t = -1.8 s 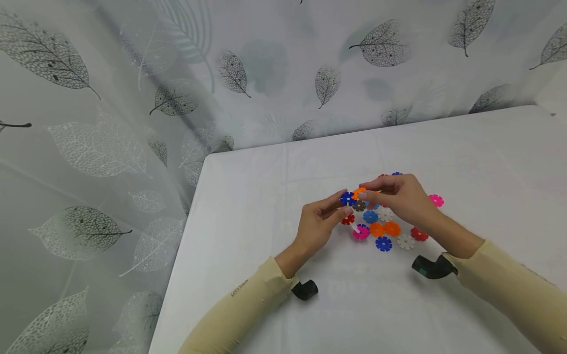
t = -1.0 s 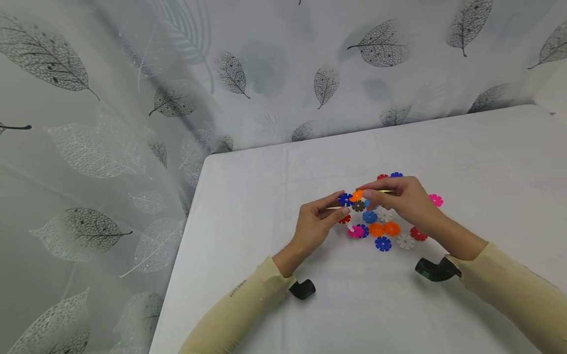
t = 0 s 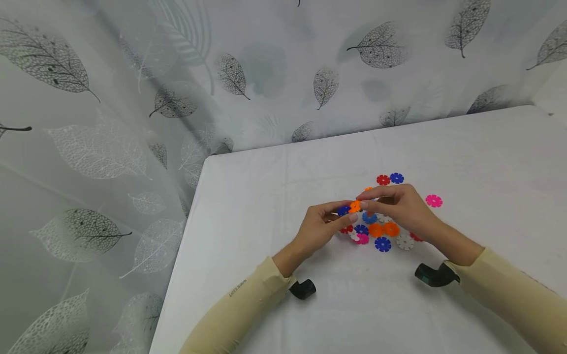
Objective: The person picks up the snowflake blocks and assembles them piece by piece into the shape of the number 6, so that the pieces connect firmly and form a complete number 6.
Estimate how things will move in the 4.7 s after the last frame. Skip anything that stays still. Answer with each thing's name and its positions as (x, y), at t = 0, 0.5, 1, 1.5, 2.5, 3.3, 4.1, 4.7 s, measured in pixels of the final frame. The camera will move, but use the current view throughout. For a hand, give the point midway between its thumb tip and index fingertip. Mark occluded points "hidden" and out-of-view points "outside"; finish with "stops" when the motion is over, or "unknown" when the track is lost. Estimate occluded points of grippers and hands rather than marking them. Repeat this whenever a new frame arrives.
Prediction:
curved chain of multicolored snowflake blocks: (346, 226) (341, 226) (337, 224) (337, 225) (337, 220) (338, 224) stops
orange snowflake block: (354, 206) (351, 205) (344, 200) (343, 199) (341, 198) (344, 200) stops
red snowflake block: hidden (385, 203) (385, 203) (385, 203) (383, 202) (385, 207) (365, 194) (359, 197)
left hand: (357, 210) (351, 208) (346, 204) (344, 203) (343, 201) (346, 204) stops
right hand: (364, 202) (376, 182) (403, 160) (396, 178) (386, 203) (386, 208) (371, 193) (366, 195)

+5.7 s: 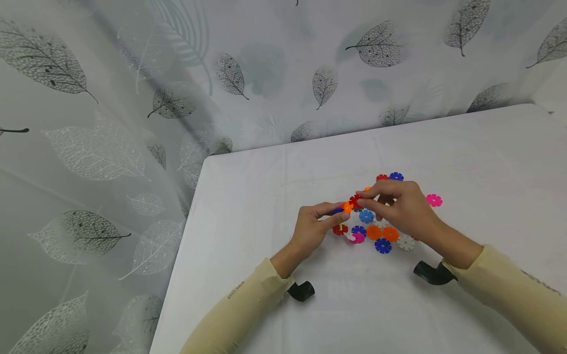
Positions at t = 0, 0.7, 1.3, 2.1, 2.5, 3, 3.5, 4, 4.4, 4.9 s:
red snowflake block: (355, 203) (353, 203) (357, 203) (343, 200) (342, 198) (342, 200) stops
yellow snowflake block: (386, 190) (386, 190) (386, 190) (386, 190) (386, 190) (386, 190) (386, 190) (386, 193) (378, 197) (363, 199)
right hand: (362, 201) (360, 205) (363, 203) (378, 174) (404, 158) (410, 167) (396, 187) (392, 194) (382, 196) (366, 197)

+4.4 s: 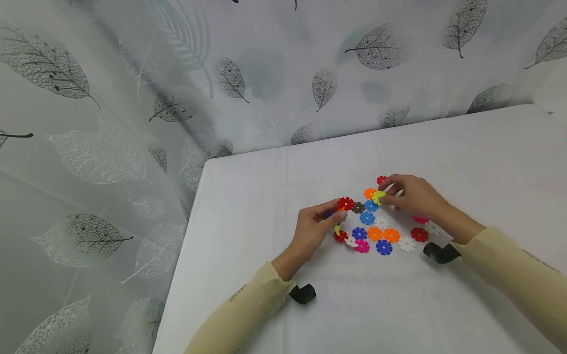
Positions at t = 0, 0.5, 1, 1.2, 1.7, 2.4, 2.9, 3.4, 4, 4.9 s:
yellow snowflake block: (378, 198) (363, 200) (360, 200) (359, 201) (360, 204) (363, 204) (361, 206) (361, 207) (353, 202) (350, 201)
right hand: (382, 197) (366, 198) (365, 198) (364, 199) (364, 202) (366, 202) (364, 204) (365, 206) (405, 175) (430, 182)

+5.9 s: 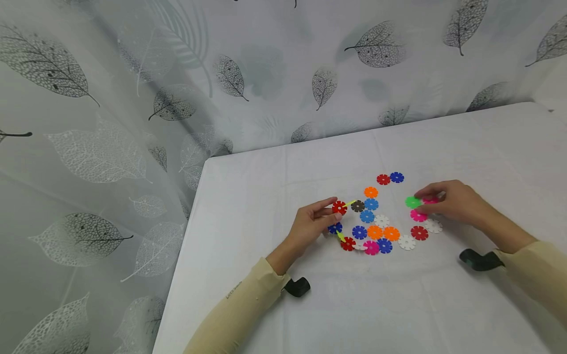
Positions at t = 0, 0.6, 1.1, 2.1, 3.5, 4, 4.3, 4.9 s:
green snowflake block: (413, 203) (410, 205) (408, 208) (363, 203) (357, 206) (357, 205) (355, 202) (353, 200)
left hand: (341, 207) (345, 209) (347, 212) (350, 212) (353, 215) (353, 210) (351, 206) (348, 203)
right hand: (420, 204) (415, 206) (412, 208) (370, 202) (365, 207) (366, 205) (373, 193) (428, 168)

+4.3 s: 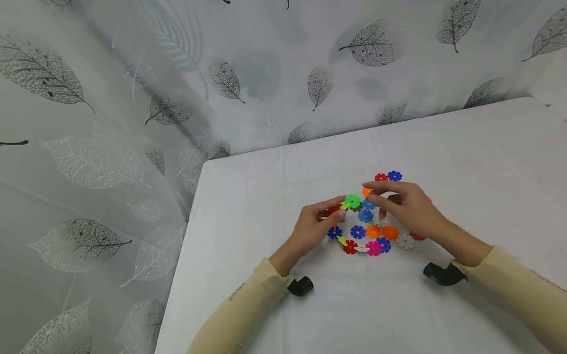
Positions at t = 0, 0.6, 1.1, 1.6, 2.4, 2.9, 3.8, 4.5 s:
pink snowflake block: (423, 201) (423, 201) (423, 201) (422, 200) (396, 200) (369, 204) (360, 203) (360, 206)
right hand: (370, 193) (424, 166) (428, 192) (430, 203) (399, 199) (374, 201) (367, 202) (365, 205)

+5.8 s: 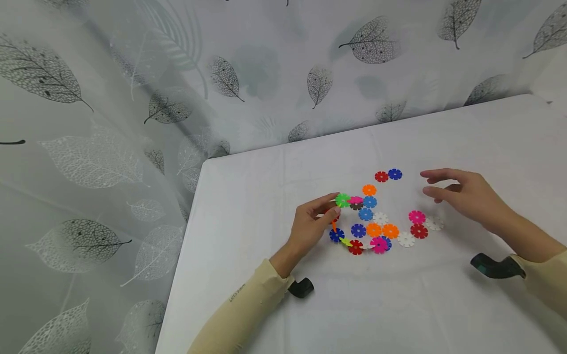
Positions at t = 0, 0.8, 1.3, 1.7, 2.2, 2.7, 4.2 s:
red snowflake block: (334, 217) (331, 222) (331, 225) (333, 227) (336, 227) stops
white snowflake block: (434, 223) (434, 223) (433, 227) (415, 233) (375, 205) (370, 203) (369, 205)
left hand: (342, 201) (340, 202) (345, 207) (348, 212) stops
right hand: (425, 182) (439, 223) (436, 229) (419, 231) (383, 206) (380, 202) (379, 206)

